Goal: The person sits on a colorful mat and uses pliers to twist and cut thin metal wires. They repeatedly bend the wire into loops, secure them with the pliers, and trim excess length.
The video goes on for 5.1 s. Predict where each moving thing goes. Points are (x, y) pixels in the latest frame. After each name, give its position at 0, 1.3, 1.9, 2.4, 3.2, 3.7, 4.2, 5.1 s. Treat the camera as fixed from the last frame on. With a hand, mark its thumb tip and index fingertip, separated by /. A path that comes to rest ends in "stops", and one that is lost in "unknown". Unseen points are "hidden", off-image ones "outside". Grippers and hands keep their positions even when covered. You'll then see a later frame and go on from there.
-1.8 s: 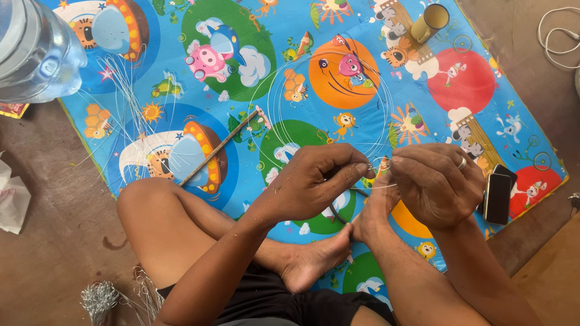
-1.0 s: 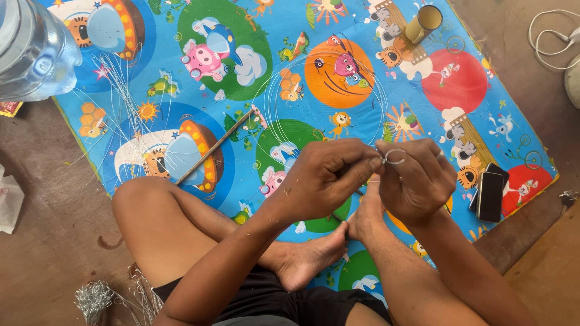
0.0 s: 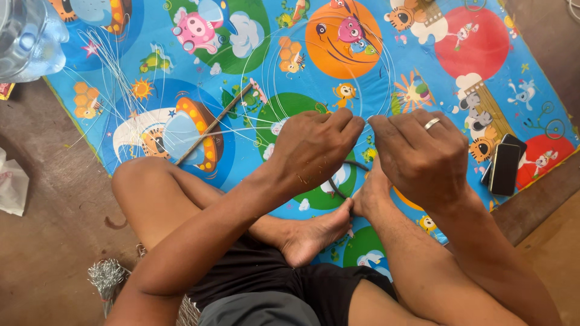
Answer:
thin looped metal wire: (366, 122) (378, 133) (376, 112) (372, 116) (347, 159) (363, 166) (383, 132) (376, 128)
left hand: (347, 141)/(349, 133) (366, 140)/(365, 131) (371, 119)/(370, 109) (355, 131)/(355, 127) (325, 173)/(336, 165) (353, 170)/(352, 158) (372, 137)/(374, 125) (368, 136)/(364, 138)
right hand: (382, 129)/(377, 119) (389, 137)/(380, 133) (379, 115)/(387, 116) (377, 118)/(383, 119) (356, 165)/(358, 159) (370, 163)/(368, 159) (385, 137)/(389, 135) (381, 128)/(382, 126)

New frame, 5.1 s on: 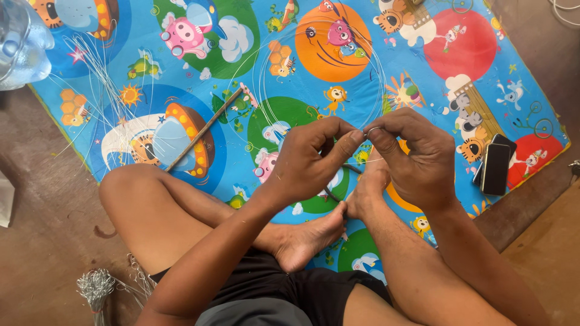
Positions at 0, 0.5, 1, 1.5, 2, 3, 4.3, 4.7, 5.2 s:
black pliers: (332, 183) (332, 183) (332, 183) (332, 183) (332, 183) (332, 183) (323, 178) (324, 181) (456, 136)
thin looped metal wire: (366, 132) (367, 143) (354, 99) (286, 89) (283, 72) (195, 85) (293, 89) (312, 91) (329, 85)
left hand: (358, 140)/(355, 142) (355, 148)/(359, 156) (344, 107)/(357, 108) (267, 62)/(282, 56) (287, 84)/(302, 69) (60, 35)/(81, 22) (291, 96)/(301, 88) (315, 98)/(326, 86) (320, 94)/(341, 81)
right hand: (371, 133)/(372, 130) (372, 140)/(372, 137) (343, 147)/(338, 112) (310, 142)/(300, 140) (312, 131)/(300, 132) (330, 150)/(321, 152) (323, 196)/(331, 163) (322, 198)/(328, 172) (442, 145)/(431, 134)

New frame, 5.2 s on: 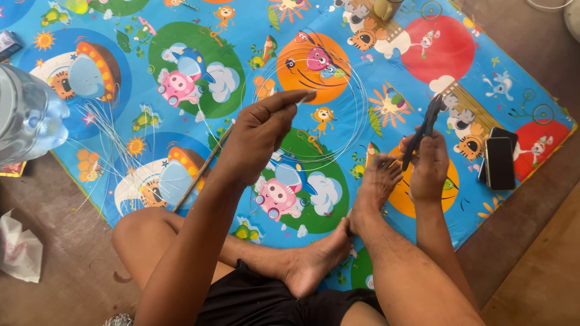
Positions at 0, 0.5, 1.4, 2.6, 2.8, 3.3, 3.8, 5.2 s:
black pliers: (424, 129) (380, 146) (371, 174) (374, 156) (374, 148) (373, 148) (374, 145) (301, 148)
thin looped metal wire: (301, 100) (353, 147) (340, 177) (351, 144) (358, 132) (358, 132) (357, 129) (318, 180)
left hand: (294, 108)/(311, 96) (328, 155)/(351, 147) (318, 176)/(340, 178) (332, 151)/(356, 143) (339, 143)/(361, 130) (336, 143)/(358, 131) (336, 142)/(356, 131) (340, 212)/(336, 212)
right hand: (426, 141)/(417, 132) (367, 157)/(395, 121) (360, 177)/(382, 148) (378, 178)/(370, 143) (383, 172)/(371, 139) (379, 168)/(370, 141) (378, 160)/(370, 145) (301, 175)/(303, 166)

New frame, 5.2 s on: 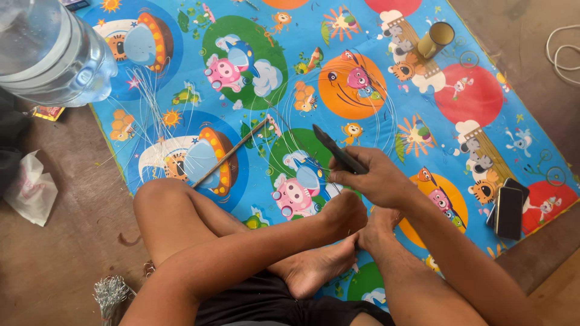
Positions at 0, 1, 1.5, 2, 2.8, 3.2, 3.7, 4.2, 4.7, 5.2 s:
black pliers: (338, 152) (395, 166) (384, 188) (386, 182) (375, 133) (377, 135) (378, 143) (342, 163) stops
thin looped metal wire: (333, 188) (340, 139) (354, 163) (353, 158) (344, 155) (344, 156) (345, 156) (321, 118) (326, 125) (327, 126)
left hand: (351, 223)/(346, 223) (282, 125)/(300, 146) (294, 149)/(306, 162) (287, 147)/(296, 163) (335, 161)/(334, 159) (333, 161)/(338, 163) (335, 156)/(341, 176) (308, 127)/(315, 147) (315, 133)/(320, 148) (316, 134)/(321, 148)
right hand: (332, 177)/(332, 170) (404, 157)/(405, 149) (392, 168)/(400, 164) (396, 164)/(403, 158) (358, 150)/(351, 148) (356, 150)/(352, 147) (354, 155)/(350, 148) (353, 170)/(334, 168) (351, 170)/(331, 173) (352, 169)/(332, 175)

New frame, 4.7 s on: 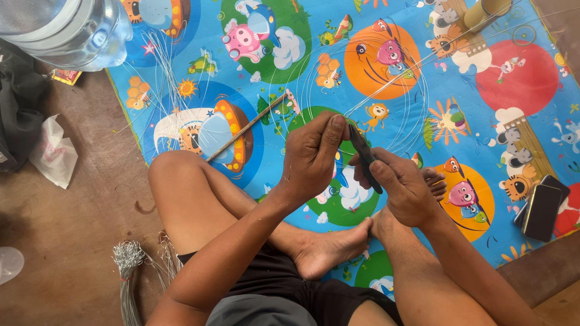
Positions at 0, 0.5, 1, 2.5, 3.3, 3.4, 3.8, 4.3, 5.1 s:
black pliers: (364, 156) (365, 158) (371, 156) (388, 158) (383, 160) (382, 160) (389, 162) (390, 162) (394, 164)
thin looped metal wire: (353, 111) (355, 113) (360, 127) (373, 132) (367, 140) (366, 139) (372, 140) (373, 142) (381, 143)
left hand: (341, 121)/(344, 137) (342, 122)/(346, 137) (346, 128)/(351, 155) (364, 138)/(363, 146) (356, 135)/(361, 161) (357, 135)/(364, 159) (362, 131)/(362, 160) (365, 133)/(367, 162) (369, 143)/(371, 157)
right hand: (376, 163)/(353, 164) (377, 163)/(354, 166) (381, 169)/(367, 168) (393, 167)/(384, 160) (390, 172)/(380, 166) (389, 171)/(380, 164) (391, 170)/(385, 161) stops

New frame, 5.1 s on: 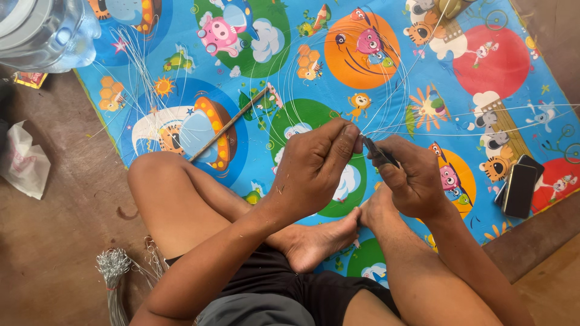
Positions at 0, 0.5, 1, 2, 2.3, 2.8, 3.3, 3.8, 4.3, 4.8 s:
black pliers: (379, 154) (381, 156) (385, 153) (387, 153) (388, 153) (383, 159) (392, 161) (396, 164) (404, 172) (453, 130)
thin looped metal wire: (364, 134) (364, 144) (368, 133) (372, 134) (371, 133) (371, 132) (381, 143) (381, 152) (392, 161) (393, 161)
left hand: (352, 134)/(355, 149) (350, 136)/(352, 162) (361, 141)/(356, 115) (362, 140)/(366, 161) (361, 138)/(369, 160) (366, 143)/(363, 145) (368, 145)/(377, 172) (365, 147)/(364, 172) (376, 158)/(368, 185) (377, 154)/(377, 177)
right hand: (379, 163)/(373, 153) (381, 168)/(379, 149) (385, 160)/(384, 150) (386, 162)/(388, 148) (385, 163)/(384, 146) (398, 170)/(372, 159) (400, 171)/(380, 164) (398, 174)/(390, 158) (405, 179)/(386, 160) (412, 170)/(404, 142)

